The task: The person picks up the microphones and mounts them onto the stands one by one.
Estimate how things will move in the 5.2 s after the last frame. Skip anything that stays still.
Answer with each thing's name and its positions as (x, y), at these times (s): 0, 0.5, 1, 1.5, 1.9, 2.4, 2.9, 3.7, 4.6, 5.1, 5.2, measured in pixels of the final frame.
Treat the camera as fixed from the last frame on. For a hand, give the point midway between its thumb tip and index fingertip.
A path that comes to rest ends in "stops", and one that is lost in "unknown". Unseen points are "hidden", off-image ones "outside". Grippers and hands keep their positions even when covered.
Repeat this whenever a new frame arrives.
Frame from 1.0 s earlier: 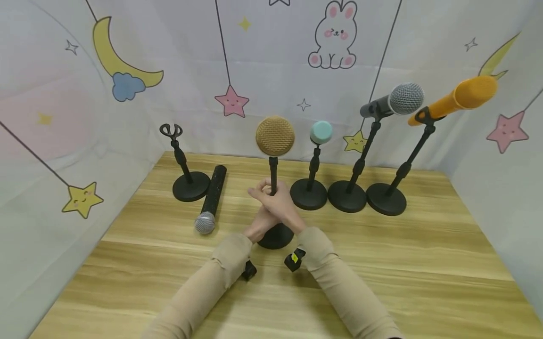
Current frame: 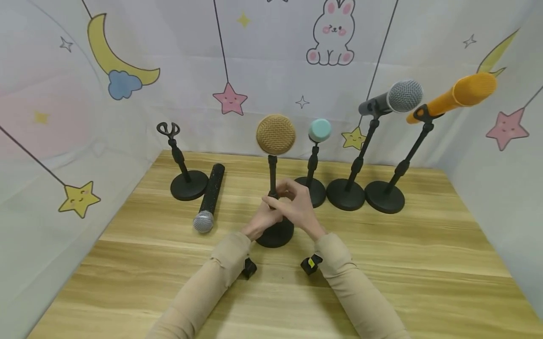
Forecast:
gold microphone: (275, 136) (273, 142) (272, 177) (272, 177) (273, 178) (273, 177) (274, 177) (273, 179) (272, 176) (271, 166) (271, 159)
black microphone stand: (273, 207) (274, 209) (273, 218) (273, 219) (274, 220) (274, 220) (274, 220) (274, 220) (273, 216) (272, 204) (272, 199)
right hand: (264, 196) (263, 194) (261, 195) (263, 195) (261, 194) (264, 196) (264, 195) (265, 197) (274, 196) (288, 201) (291, 203)

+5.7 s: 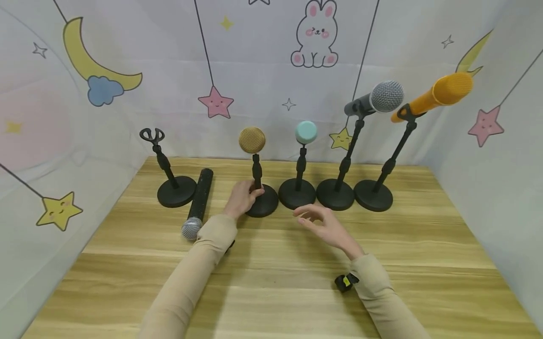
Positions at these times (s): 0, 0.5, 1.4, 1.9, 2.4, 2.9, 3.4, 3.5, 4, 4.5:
left hand: (259, 190) (259, 183) (256, 183) (250, 189) (230, 185) (197, 176) (164, 175) (160, 176) (152, 178) (154, 174)
right hand: (290, 216) (296, 219) (296, 222) (287, 224) (255, 229) (219, 227) (203, 220) (199, 221) (194, 226) (198, 240)

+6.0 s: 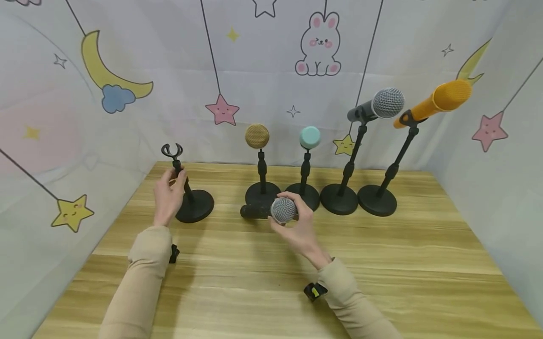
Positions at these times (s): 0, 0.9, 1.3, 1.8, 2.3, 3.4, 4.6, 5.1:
black microphone with silver head: (268, 210) (302, 209) (314, 202) (321, 193) (329, 179) (304, 180) stops
black microphone stand: (184, 185) (229, 207) (248, 215) (274, 223) (287, 227) (294, 229) stops
left hand: (182, 170) (229, 194) (250, 203) (275, 211) (290, 215) (297, 206) stops
right hand: (269, 207) (297, 196) (309, 190) (320, 183) (329, 170) (286, 170) (286, 176) (286, 175)

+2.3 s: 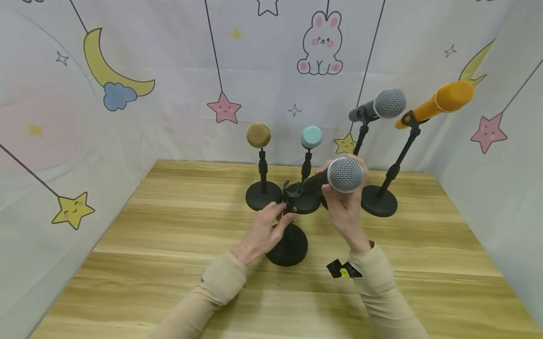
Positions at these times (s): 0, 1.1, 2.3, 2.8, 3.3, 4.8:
black microphone with silver head: (331, 179) (307, 179) (303, 181) stops
left hand: (291, 214) (297, 206) (298, 207) (299, 207) (298, 203) (291, 192)
right hand: (330, 170) (288, 170) stops

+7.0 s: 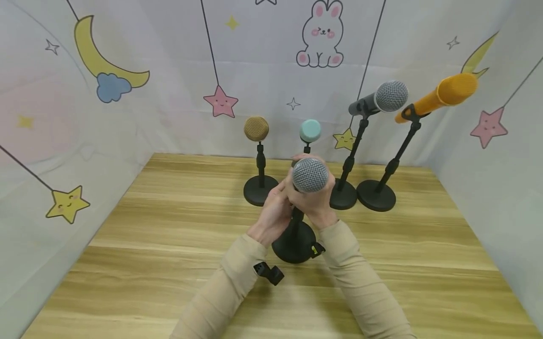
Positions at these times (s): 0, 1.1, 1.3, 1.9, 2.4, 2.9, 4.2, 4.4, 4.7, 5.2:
left hand: (292, 177) (295, 178) (296, 175) (295, 182) (298, 179) (298, 178) (301, 183) (305, 183) stops

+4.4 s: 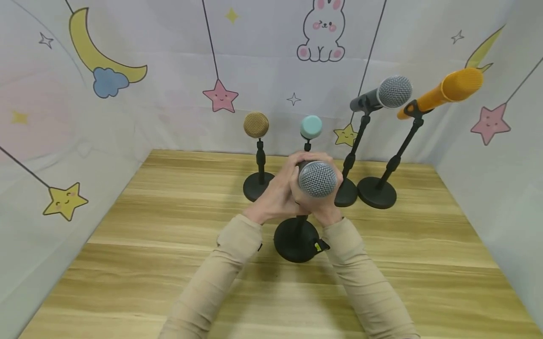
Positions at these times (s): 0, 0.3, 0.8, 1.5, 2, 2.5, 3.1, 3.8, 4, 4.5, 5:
left hand: (305, 181) (306, 178) (306, 179) (306, 179) (307, 180) (292, 175) (294, 171) (296, 168) (296, 170) (296, 170) (294, 194)

